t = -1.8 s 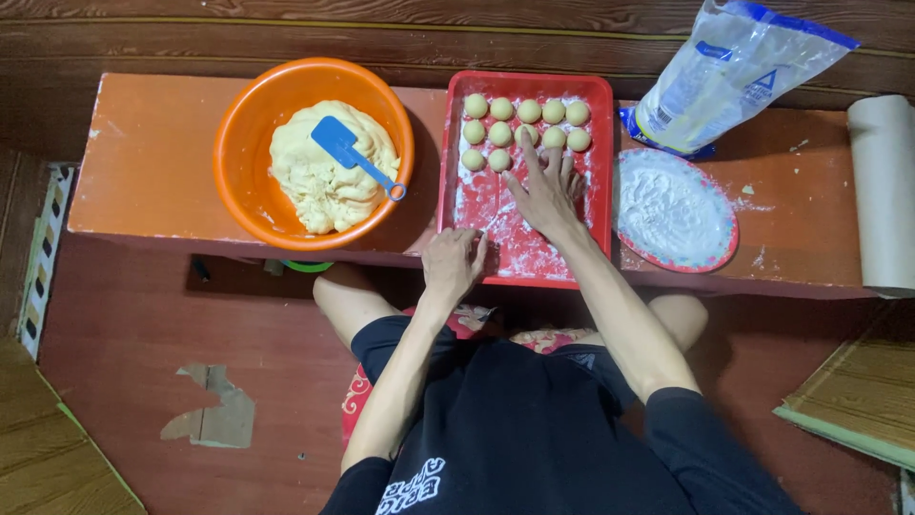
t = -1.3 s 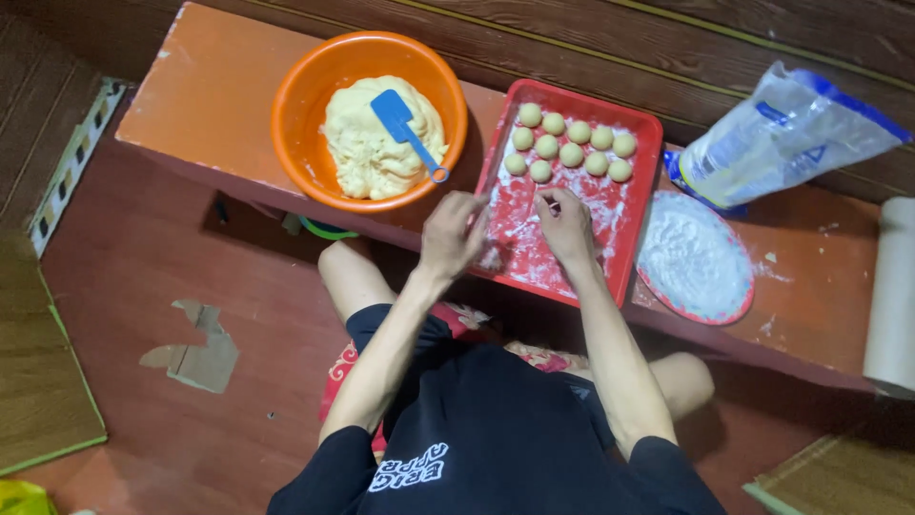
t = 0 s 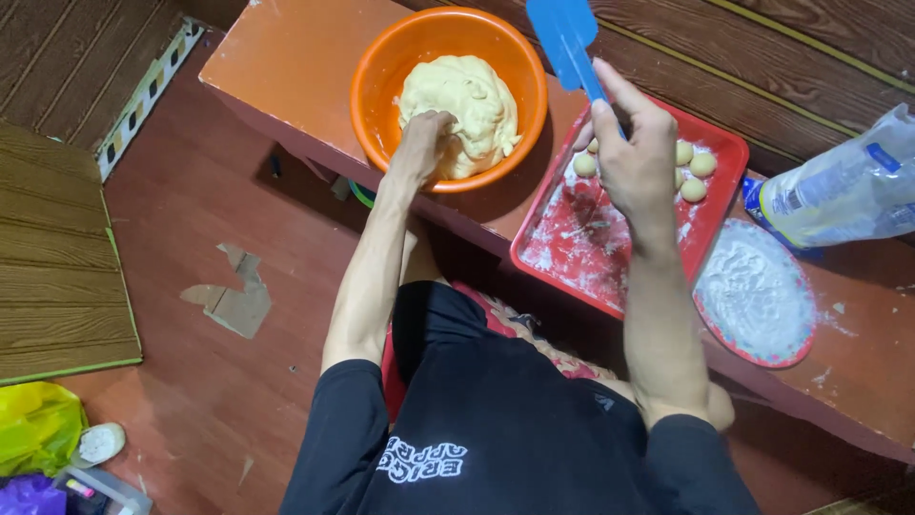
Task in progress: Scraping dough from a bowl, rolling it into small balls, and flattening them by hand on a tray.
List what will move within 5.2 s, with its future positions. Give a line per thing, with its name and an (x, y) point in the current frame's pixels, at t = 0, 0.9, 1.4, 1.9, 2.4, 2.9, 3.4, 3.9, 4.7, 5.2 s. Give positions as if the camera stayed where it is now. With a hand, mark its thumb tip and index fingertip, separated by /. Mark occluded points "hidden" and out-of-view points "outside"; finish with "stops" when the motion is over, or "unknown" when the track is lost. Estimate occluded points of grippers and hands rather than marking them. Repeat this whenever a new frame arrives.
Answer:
blue plastic spatula: (576, 57) (492, 151) (475, 153) (468, 157) (477, 171) (490, 115) (460, 158) (492, 125) stops
small piece of pale dough: hidden hidden (451, 129) (440, 124) (421, 104) (409, 101) (419, 102) (445, 116) (439, 124) (491, 121)
left hand: (449, 136)/(451, 131) (455, 141)/(461, 125) (457, 135)/(458, 119) (453, 128)/(450, 111) (438, 100)/(438, 90) (416, 101)/(408, 76) (421, 104)/(413, 79) (448, 118)/(433, 100) (457, 133)/(440, 109) (434, 111)/(443, 101)
right hand: (598, 104)/(598, 56) (494, 176)/(490, 155) (485, 165)/(478, 156) (473, 163)/(466, 160) (494, 183)/(480, 171) (502, 133)/(497, 119) (473, 161)/(466, 153) (442, 150)/(462, 86) (452, 125)/(457, 111) (485, 115)/(497, 94)

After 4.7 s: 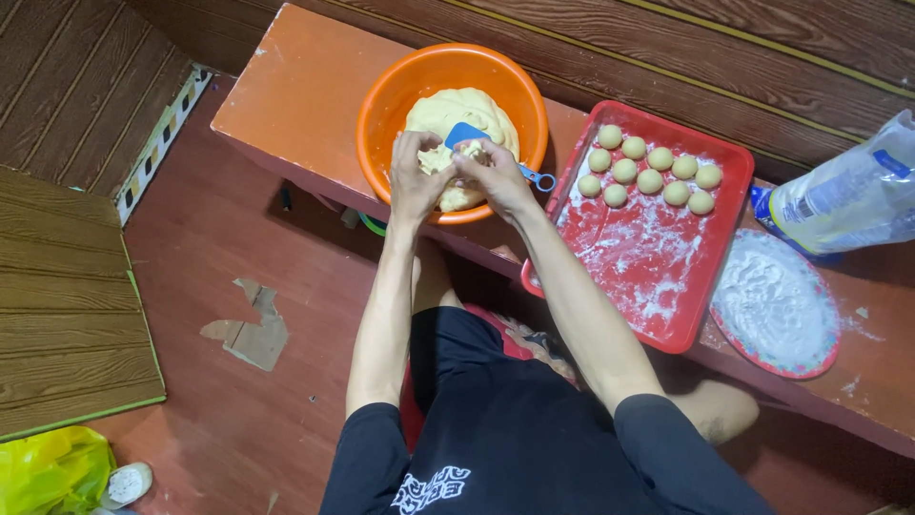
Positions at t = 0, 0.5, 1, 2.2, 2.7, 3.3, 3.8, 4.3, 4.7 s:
blue plastic spatula: (489, 150) (489, 150) (489, 150) (489, 150) (489, 150) (489, 150) (490, 152) (503, 163) (644, 177)
small piece of pale dough: (440, 157) (491, 150) (481, 160) (494, 174) (631, 235) (658, 274) (533, 241) (525, 231) (540, 215)
left hand: (459, 165)/(440, 144) (435, 147)/(442, 137) (438, 156)/(451, 144) (443, 145)/(443, 141) (473, 147)/(452, 115) (680, 271)/(686, 229) (508, 198)/(526, 230) (512, 216)/(512, 205) (536, 199)/(549, 184)
right hand: (453, 158)/(457, 143) (485, 146)/(495, 125) (492, 136)/(470, 135) (517, 126)/(500, 181) (628, 202)/(658, 177) (764, 215)/(761, 191) (517, 164)/(510, 137) (516, 168)/(510, 157) (632, 213)/(637, 186)

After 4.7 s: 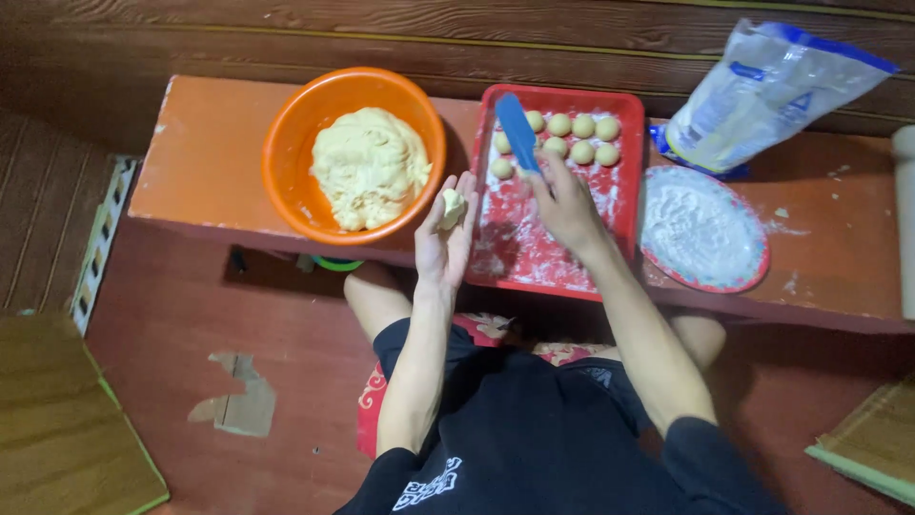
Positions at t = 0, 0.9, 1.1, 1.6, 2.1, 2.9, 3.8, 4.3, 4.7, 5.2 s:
blue plastic spatula: (522, 147) (531, 218) (535, 207) (530, 213) (531, 135) (369, 144) stops
small piece of pale dough: (450, 209) (517, 210) (525, 210) (512, 219) (482, 231) (412, 255) (559, 227) (629, 231) (622, 237) (580, 226)
left hand: (440, 195)/(452, 178) (515, 188)/(530, 188) (525, 195)/(538, 185) (500, 201)/(518, 196) (469, 215)/(487, 211) (374, 219)/(400, 258) (521, 194)/(557, 183) (625, 262)/(624, 205) (605, 358)/(654, 300) (590, 319)/(612, 253)
right hand: (524, 184)/(522, 158) (548, 253)/(542, 225) (545, 242)/(541, 212) (545, 249)/(539, 200) (521, 137)/(510, 147) (402, 146)/(389, 119) (594, 187)/(568, 179) (644, 194)/(613, 194) (649, 199)/(638, 238) (588, 193)/(571, 199)

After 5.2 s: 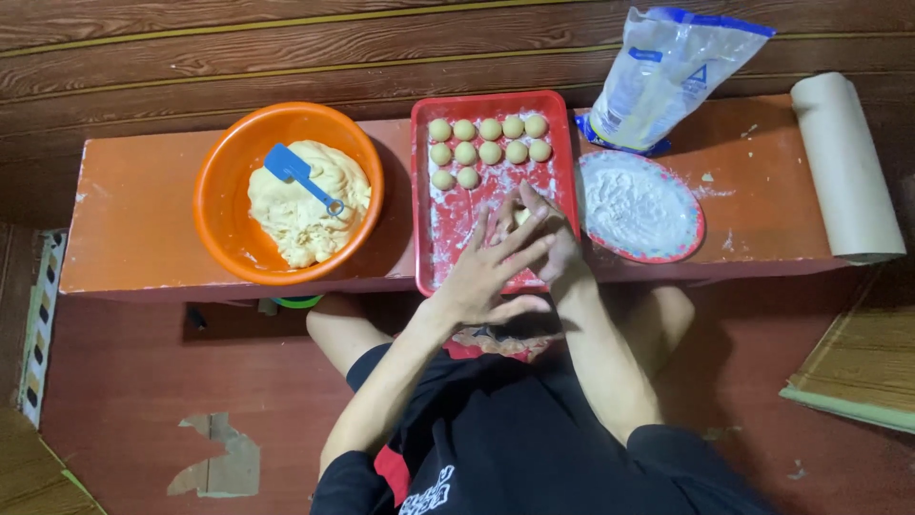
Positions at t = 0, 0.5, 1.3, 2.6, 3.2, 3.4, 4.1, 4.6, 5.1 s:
small piece of pale dough: (525, 220) (515, 230) (469, 233) (534, 208) (508, 226) (482, 246) (488, 246) (462, 237) (513, 212)
left hand: (549, 309)/(557, 241) (476, 183)/(465, 149) (433, 194)/(466, 229) (435, 196)/(468, 193) (484, 204)/(505, 178) (430, 202)/(465, 163) (462, 274)/(449, 204) (403, 194)/(450, 237) (467, 207)/(516, 192)
right hand: (528, 186)/(513, 195) (520, 190)/(514, 161) (579, 191)/(571, 163) (541, 170)/(529, 183) (498, 201)/(490, 157) (489, 213)/(477, 159) (493, 277)/(467, 181) (531, 211)/(520, 188) (488, 222)/(495, 181)

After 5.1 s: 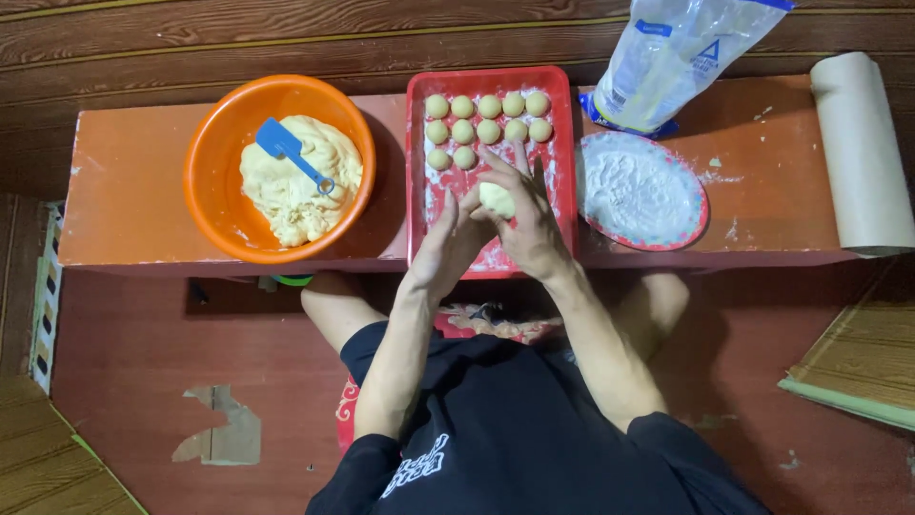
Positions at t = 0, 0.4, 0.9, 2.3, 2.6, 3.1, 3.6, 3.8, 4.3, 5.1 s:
small piece of pale dough: (496, 199) (526, 173) (545, 204) (459, 246) (451, 261) (452, 251) (459, 250) (441, 271) (463, 229) (500, 218)
left hand: (448, 193)/(502, 178) (456, 190)/(484, 190) (464, 192)/(484, 191) (396, 230)/(447, 183) (391, 202)/(418, 139) (348, 214)/(399, 148) (381, 209)/(450, 163) (376, 209)/(426, 159) (440, 188)/(470, 214) (483, 197)/(519, 217)
right hand: (471, 209)/(478, 166) (534, 173)/(522, 155) (552, 166)/(534, 174) (433, 219)/(417, 135) (423, 322)/(399, 208) (439, 275)/(422, 176) (427, 262)/(427, 180) (405, 341)/(386, 257) (535, 184)/(541, 149) (488, 237)/(488, 186)

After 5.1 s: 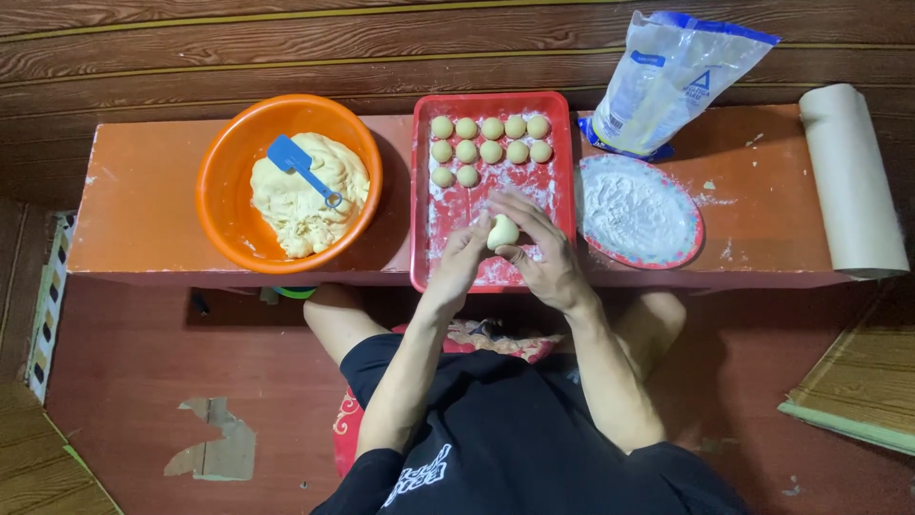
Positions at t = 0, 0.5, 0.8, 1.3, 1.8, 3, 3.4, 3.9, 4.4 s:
small piece of pale dough: (502, 232) (473, 241) (467, 260) (464, 276) (482, 235) (488, 222) (495, 225) (504, 222) (504, 226)
left hand: (485, 211)/(520, 231) (466, 199)/(467, 168) (415, 210)/(456, 165) (361, 190)/(435, 125) (457, 219)/(459, 172) (485, 226)/(481, 206) (499, 229)/(490, 206) (493, 207)/(491, 196) (492, 221)/(493, 209)
right hand: (490, 249)/(490, 200) (501, 240)/(491, 201) (460, 248)/(452, 168) (419, 331)/(397, 222) (475, 229)/(458, 147) (483, 239)/(489, 199) (491, 239)/(495, 193) (499, 231)/(497, 206) (492, 237)/(496, 209)

